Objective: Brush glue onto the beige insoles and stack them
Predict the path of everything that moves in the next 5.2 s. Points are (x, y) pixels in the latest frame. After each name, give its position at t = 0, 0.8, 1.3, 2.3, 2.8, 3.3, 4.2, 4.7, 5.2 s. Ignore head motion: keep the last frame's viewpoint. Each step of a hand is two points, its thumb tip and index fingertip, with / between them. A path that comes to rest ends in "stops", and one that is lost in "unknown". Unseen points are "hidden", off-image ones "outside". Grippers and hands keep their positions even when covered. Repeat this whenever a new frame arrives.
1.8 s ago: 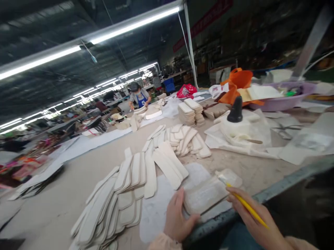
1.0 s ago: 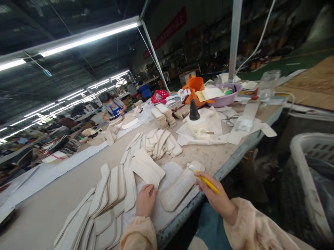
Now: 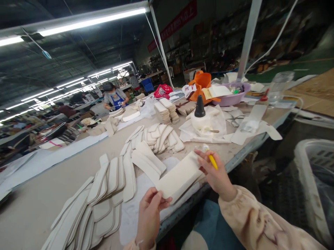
yellow-handled glue brush: (211, 159) (200, 164) (200, 164) (198, 164) (198, 168) (207, 157) (192, 155) (193, 155) (193, 147)
beige insole: (187, 191) (187, 191) (187, 191) (187, 191) (187, 191) (187, 191) (172, 187) (174, 190) (179, 199)
white insole pad: (179, 177) (181, 181) (182, 181) (180, 183) (179, 183) (182, 180) (173, 185) (175, 188) (180, 198)
left hand: (161, 191)/(161, 192) (166, 197)/(167, 203) (167, 196)/(167, 203) (168, 195)/(166, 204) unknown
right hand: (200, 158)/(204, 157) (193, 167)/(193, 163) (194, 168)/(194, 164) (194, 170)/(191, 166) (195, 179)/(192, 170) (202, 163)/(201, 158) (177, 160)/(183, 155) (178, 160)/(184, 155) (180, 152)/(186, 147)

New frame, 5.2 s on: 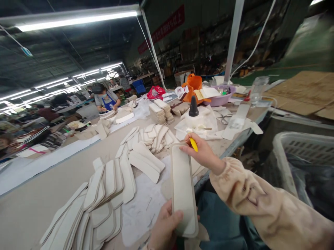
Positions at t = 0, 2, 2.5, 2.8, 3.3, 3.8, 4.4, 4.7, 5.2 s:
yellow-handled glue brush: (193, 142) (230, 167) (208, 163) (182, 174) (190, 161) (188, 178) (184, 173) (175, 182) (177, 176)
left hand: (182, 208)/(189, 201) (98, 185)/(86, 185) (172, 198)/(164, 182) (171, 198)/(160, 181) (171, 198)/(159, 180) (172, 198)/(158, 180) stops
right hand: (181, 147)/(186, 143) (221, 168)/(218, 168) (201, 159)/(200, 164) (177, 169)/(181, 176) (185, 159)/(188, 165) (186, 176)/(188, 180) (179, 171)/(184, 179) (172, 178)/(174, 183) (173, 173)/(175, 179)

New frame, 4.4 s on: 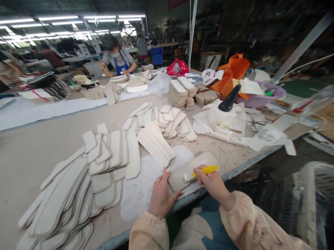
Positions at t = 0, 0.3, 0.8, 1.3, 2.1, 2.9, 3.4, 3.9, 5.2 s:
yellow-handled glue brush: (202, 172) (190, 179) (192, 173) (233, 156) (224, 163) (208, 179) (219, 181) (230, 183) (253, 183)
left hand: (179, 192)/(166, 167) (179, 192)/(166, 167) (178, 191)/(166, 167) (177, 188)/(166, 167) (177, 188)/(167, 168) (178, 196)/(170, 171) (182, 200)/(172, 172) (143, 178)/(140, 171) (182, 206)/(183, 212)
right hand: (196, 168)/(200, 178) (188, 174)/(188, 180) (188, 168)/(189, 175) (226, 152)/(225, 158) (217, 159)/(218, 168) (205, 176)/(200, 174) unknown

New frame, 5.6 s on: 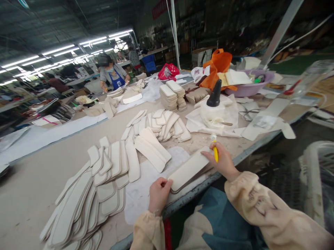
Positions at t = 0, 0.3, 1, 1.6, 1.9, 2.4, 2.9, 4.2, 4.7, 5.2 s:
yellow-handled glue brush: (215, 150) (212, 149) (210, 149) (208, 149) (188, 176) (207, 151) (213, 151) (220, 129) (218, 139) (218, 141)
beige insole: (190, 172) (190, 172) (190, 172) (190, 172) (190, 172) (190, 172) (190, 172) (198, 177) (200, 180) (200, 189)
white insole pad: (189, 169) (188, 169) (187, 171) (187, 171) (188, 170) (186, 171) (188, 171) (196, 176) (198, 179) (199, 188)
left hand: (171, 180)/(170, 187) (171, 180)/(169, 187) (171, 180)/(170, 187) (172, 180)/(170, 187) (172, 179)/(169, 187) (170, 179)/(167, 181) (170, 180)/(168, 179) unknown
right hand: (204, 152)/(211, 150) (201, 152)/(208, 150) (202, 152)/(205, 150) (200, 153)/(201, 150) (186, 187)/(184, 178) (202, 159)/(202, 153) (208, 155)/(207, 152) (205, 135)/(213, 129) (201, 143)/(209, 140) (200, 146)/(210, 142)

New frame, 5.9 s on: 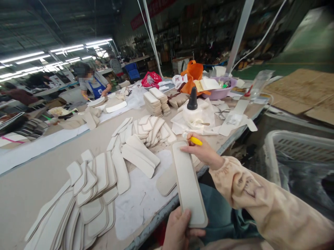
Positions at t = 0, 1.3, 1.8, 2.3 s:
yellow-handled glue brush: (194, 140) (193, 143) (186, 150) (211, 161)
beige insole: (189, 184) (187, 186) (166, 188) (84, 178)
white insole pad: (188, 184) (187, 186) (167, 187) (84, 177)
right hand: (182, 148)/(188, 141) (181, 148)/(185, 145) (177, 154)/(181, 150) (202, 163)/(202, 160)

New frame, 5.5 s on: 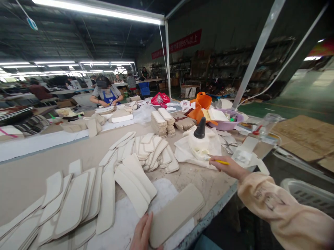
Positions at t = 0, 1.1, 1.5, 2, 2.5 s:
yellow-handled glue brush: (219, 162) (173, 221) (194, 203) (212, 194) (178, 226)
left hand: (154, 237)/(151, 212) (156, 245)/(146, 212) stops
right hand: (211, 161)/(213, 166) (168, 213)/(165, 223) (189, 195)/(186, 202) (205, 187)/(202, 190) (172, 218)/(168, 228)

